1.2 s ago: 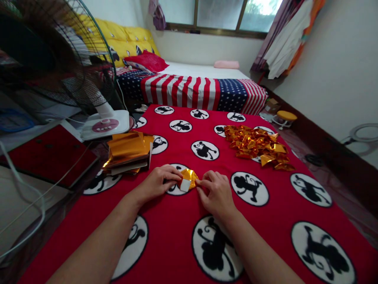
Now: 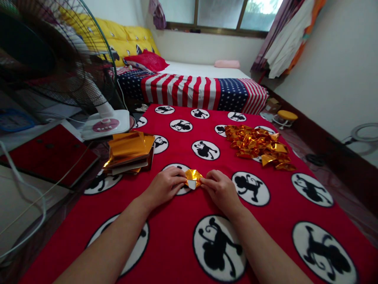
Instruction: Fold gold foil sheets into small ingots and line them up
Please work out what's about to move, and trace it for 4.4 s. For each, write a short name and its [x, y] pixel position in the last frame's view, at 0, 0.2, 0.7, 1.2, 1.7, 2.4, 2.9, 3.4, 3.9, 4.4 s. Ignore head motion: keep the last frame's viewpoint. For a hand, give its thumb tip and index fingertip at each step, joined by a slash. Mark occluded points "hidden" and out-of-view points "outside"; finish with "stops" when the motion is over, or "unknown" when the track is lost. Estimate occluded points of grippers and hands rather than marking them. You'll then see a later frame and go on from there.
left hand: [185, 183]/[191, 184] [185, 184]/[190, 184] [186, 189]/[190, 189] [188, 188]/[189, 188] [190, 186]/[196, 179] [192, 188]/[202, 185] [194, 185]/[203, 180] [201, 183]/[202, 181] [199, 181]/[199, 182] [199, 182]/[202, 181]
right hand: [202, 183]/[199, 182] [202, 183]/[199, 185] [202, 184]/[197, 187] [206, 185]/[198, 185] [204, 183]/[199, 182] [203, 182]/[201, 182] [204, 183]/[203, 182] [210, 185]/[203, 181] [212, 184]/[204, 181] [209, 182]/[203, 182]

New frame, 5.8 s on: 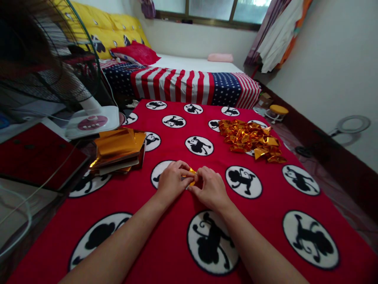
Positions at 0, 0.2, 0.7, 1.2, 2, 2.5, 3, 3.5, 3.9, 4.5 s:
folded gold foil ingot: [193, 175] [193, 175] [187, 177] [185, 176] [186, 176] [186, 175] [187, 172] stops
left hand: [192, 177]/[195, 177] [192, 177]/[195, 177] [182, 175]/[191, 174] [172, 178]/[174, 179] [177, 185]/[184, 182] [179, 181]/[184, 182] [178, 177]/[182, 175] [179, 171]/[181, 171] [179, 170]/[181, 171] [178, 170]/[176, 173]
right hand: [191, 186]/[197, 182] [192, 184]/[197, 182] [194, 187]/[193, 182] [194, 187]/[193, 183] [194, 187]/[193, 182] [194, 187]/[193, 182] [197, 182]/[192, 178] [195, 175]/[193, 173] [195, 172]/[194, 172] [195, 172]/[194, 172]

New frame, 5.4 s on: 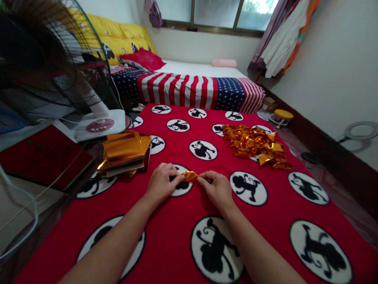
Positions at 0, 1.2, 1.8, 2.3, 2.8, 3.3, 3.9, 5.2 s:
left hand: [183, 175]/[181, 180] [184, 176]/[177, 182] [184, 176]/[176, 181] [183, 177]/[175, 176] [183, 179]/[178, 177] [183, 180]/[179, 178] [191, 178]/[191, 175] [188, 172]/[187, 174]
right hand: [199, 177]/[197, 179] [199, 176]/[199, 178] [199, 176]/[199, 177] [199, 176]/[199, 176] [198, 176]/[200, 177] [198, 178]/[198, 179] [196, 178]/[195, 178] [193, 177]/[189, 188]

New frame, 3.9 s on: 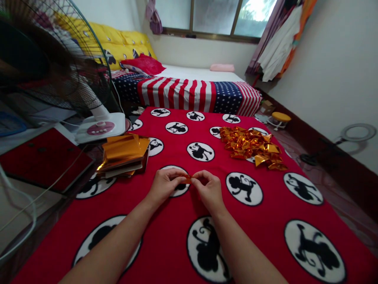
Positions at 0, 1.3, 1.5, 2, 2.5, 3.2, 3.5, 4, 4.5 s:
folded gold foil ingot: [187, 180] [183, 181] [183, 181] [189, 175] [189, 176] [191, 182] [191, 183] [196, 169] [195, 169]
left hand: [188, 178]/[188, 176] [184, 172]/[184, 174] [185, 174]/[184, 176] [188, 177]/[186, 173] [185, 175]/[188, 174] [190, 179]/[189, 182] [188, 178]/[188, 184] [184, 155]/[186, 163] [193, 163]/[193, 169]
right hand: [193, 178]/[192, 179] [190, 177]/[186, 188] [190, 176]/[187, 190] [197, 173]/[197, 181] [195, 174]/[194, 180] [194, 176]/[193, 180] [193, 177]/[193, 180] [199, 163]/[199, 166] [194, 162]/[194, 165]

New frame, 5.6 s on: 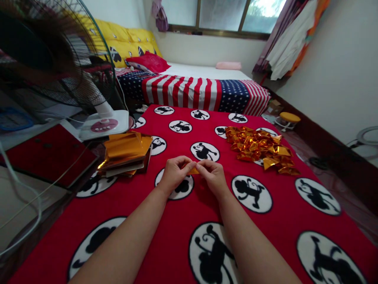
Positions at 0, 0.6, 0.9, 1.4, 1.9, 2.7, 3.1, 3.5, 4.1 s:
folded gold foil ingot: [194, 170] [191, 166] [192, 167] [193, 166] [192, 159] [205, 157] [198, 159] stops
left hand: [197, 164]/[194, 167] [192, 160]/[190, 163] [195, 160]/[191, 163] [195, 159]/[192, 163] [198, 163]/[185, 144] [189, 157]/[187, 149] [194, 161]/[194, 158] [191, 157]/[190, 161] [190, 159]/[191, 155]
right hand: [196, 165]/[195, 169] [192, 166]/[197, 174] [192, 167]/[196, 175] [194, 167]/[194, 173] [198, 163]/[199, 171] [213, 160]/[213, 166] [204, 160]/[207, 158] [203, 161]/[202, 161] [202, 161]/[201, 162]

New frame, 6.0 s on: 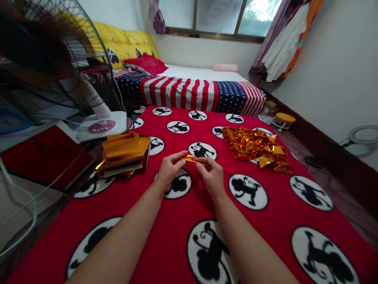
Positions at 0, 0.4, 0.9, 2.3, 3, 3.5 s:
folded gold foil ingot: [190, 159] [189, 159] [189, 159] [196, 165] stops
left hand: [187, 161]/[189, 152] [185, 161]/[188, 152] [188, 160]/[185, 147] [190, 165]/[195, 163] [188, 163]/[192, 163] [183, 164]/[182, 168]
right hand: [197, 163]/[196, 160] [196, 164]/[195, 161] [196, 163]/[195, 162] [197, 165]/[195, 164] [200, 164]/[197, 162] [204, 165]/[201, 165]

